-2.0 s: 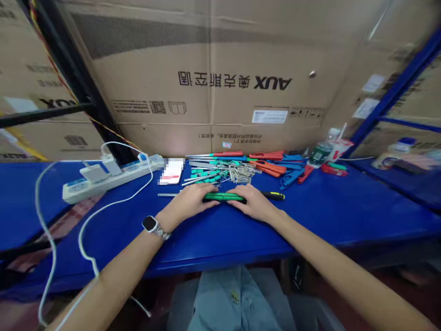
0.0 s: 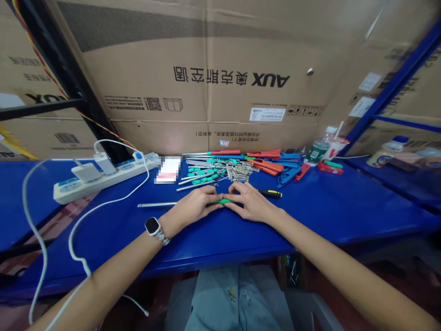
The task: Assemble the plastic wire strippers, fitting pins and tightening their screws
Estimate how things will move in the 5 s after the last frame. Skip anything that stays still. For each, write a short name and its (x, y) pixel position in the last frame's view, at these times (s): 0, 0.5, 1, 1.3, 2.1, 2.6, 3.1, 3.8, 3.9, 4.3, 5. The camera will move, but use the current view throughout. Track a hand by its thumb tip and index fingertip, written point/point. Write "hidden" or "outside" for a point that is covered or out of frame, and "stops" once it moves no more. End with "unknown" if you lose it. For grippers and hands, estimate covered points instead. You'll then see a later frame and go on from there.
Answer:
green-handled tool with metal rod: (211, 202) (212, 199) (207, 199) (207, 199) (207, 199) (201, 199) stops
black and yellow screwdriver: (267, 193) (264, 190) (246, 184) (228, 189) (231, 164) (226, 165) (224, 166) (243, 169) (243, 169) (244, 169) (241, 171)
left hand: (224, 204)/(227, 201) (224, 201)/(221, 201) (220, 199)/(217, 202) (220, 199)/(217, 201) (218, 200)/(218, 199) (213, 201)/(215, 200) (212, 201)/(213, 200) (213, 201)/(215, 199) (214, 200)/(216, 199) (213, 201)/(216, 199) (217, 201)/(215, 197)
right hand: (227, 203)/(221, 201) (239, 186)/(239, 188) (235, 174)/(234, 164) (235, 174)/(227, 169) (217, 166)/(222, 168) (215, 166)/(216, 177) (214, 167)/(215, 177) (230, 165)/(232, 178) (229, 167)/(231, 179) (229, 167)/(232, 180) (227, 171)/(229, 182)

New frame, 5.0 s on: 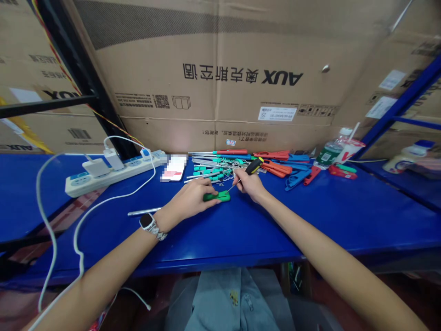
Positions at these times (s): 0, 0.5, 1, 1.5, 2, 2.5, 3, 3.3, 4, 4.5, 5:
black and yellow screwdriver: (249, 171) (254, 171) (254, 171) (249, 172) (252, 171) (255, 172) (247, 170) (245, 168) (235, 167) (227, 170) (232, 169)
left hand: (222, 201)/(221, 197) (230, 193)/(229, 194) (231, 204)/(230, 198) (230, 203)/(230, 198) (231, 202)/(231, 197) (230, 196)/(229, 198) (232, 202)/(231, 195) (228, 204)/(231, 195) (229, 203)/(229, 194) (218, 170)/(216, 165) (244, 151)/(240, 150)
right hand: (234, 171)/(235, 182) (237, 167)/(240, 180) (234, 167)/(238, 183) (230, 169)/(236, 185) (232, 168)/(237, 184) (236, 167)/(239, 183) (229, 167)/(235, 183) (226, 168)/(233, 183) (222, 172)/(228, 182) (214, 168)/(222, 180) (215, 173)/(224, 178)

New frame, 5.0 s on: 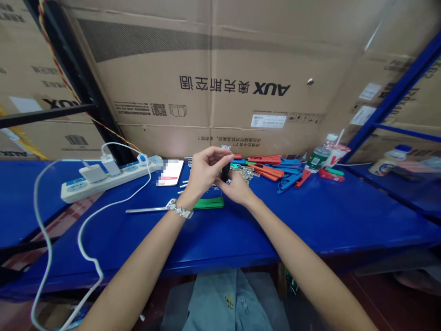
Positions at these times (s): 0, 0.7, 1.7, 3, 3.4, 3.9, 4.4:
left hand: (236, 158)/(231, 156) (229, 158)/(232, 155) (239, 161)/(237, 161) (222, 208)/(218, 205) stops
right hand: (209, 178)/(218, 183) (213, 176)/(221, 179) (217, 182)/(225, 183) (212, 179)/(220, 175) (210, 181)/(222, 177) (212, 181)/(223, 175) (210, 181)/(223, 179)

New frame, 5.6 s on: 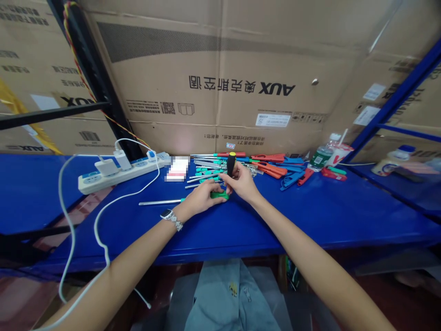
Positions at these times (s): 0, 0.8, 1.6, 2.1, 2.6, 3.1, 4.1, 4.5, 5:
green-handled tool with metal rod: (209, 197) (209, 197) (210, 197) (203, 197) (206, 187) (218, 149) (223, 151) stops
black and yellow screwdriver: (230, 170) (226, 167) (241, 167) (244, 194) (246, 198) stops
left hand: (226, 201)/(224, 196) (226, 200)/(224, 197) (228, 202)/(224, 194) (195, 203)/(198, 193) (200, 191)/(204, 185) (213, 149)/(218, 147) (232, 157)/(235, 157) (255, 166)/(256, 166) (260, 158)/(261, 155)
right hand: (218, 173)/(229, 172) (222, 172)/(223, 176) (234, 165)/(238, 175) (238, 195)/(248, 199) (225, 188)/(220, 184) (239, 151)/(232, 147) (258, 168)/(251, 159) (272, 172)/(269, 166) (272, 169)/(270, 162)

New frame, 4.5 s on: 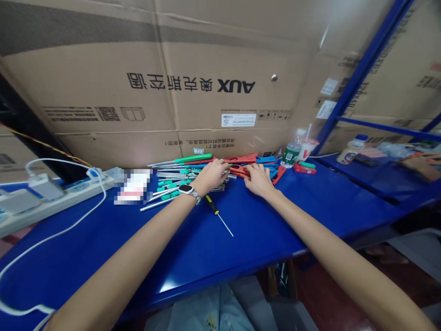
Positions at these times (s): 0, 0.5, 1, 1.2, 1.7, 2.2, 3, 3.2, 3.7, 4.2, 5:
red plastic handle shell: (241, 161) (244, 159) (244, 158) (244, 158) (243, 160) (236, 156) (181, 221) (181, 221) (185, 220) (185, 221) (180, 224)
red plastic handle shell: (239, 171) (239, 171) (239, 171) (239, 171) (244, 170) (241, 167) (181, 201) (173, 202) (189, 216) (212, 203) (202, 217)
left hand: (226, 172)/(228, 172) (232, 162)/(234, 158) (234, 159)/(235, 159) (232, 156)/(234, 158) (237, 162)/(238, 159) (226, 159)/(225, 161) (171, 196)/(173, 206) (167, 196)/(164, 208) (175, 212)/(173, 219) (192, 226)/(189, 216) (177, 184)/(179, 183)
right hand: (246, 176)/(242, 170) (246, 172)/(243, 165) (250, 167)/(249, 163) (247, 160)/(253, 156) (249, 156)/(253, 157) (245, 168)/(245, 162) (203, 216)/(196, 209) (194, 226)/(191, 213) (209, 216)/(208, 207) (223, 206)/(231, 203) (203, 179)/(204, 182)

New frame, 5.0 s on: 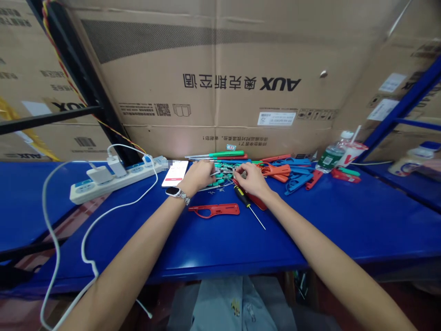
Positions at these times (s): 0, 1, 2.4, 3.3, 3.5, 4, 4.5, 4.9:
metal rod with white wire: (212, 174) (214, 154) (198, 200) (203, 194) (197, 193) (198, 194) (198, 198) (197, 199)
left hand: (211, 176)/(212, 175) (217, 157)/(216, 157) (201, 202)/(196, 207) (214, 189)/(211, 191) (205, 190)/(209, 190) (215, 202)/(206, 198) (208, 203)/(203, 205) (210, 204)/(207, 200)
right hand: (235, 174)/(235, 177) (235, 168)/(234, 168) (223, 200)/(219, 197) (228, 201)/(222, 186) (230, 199)/(225, 190) (226, 199)/(223, 196) (223, 207)/(223, 208) (219, 211)/(222, 213)

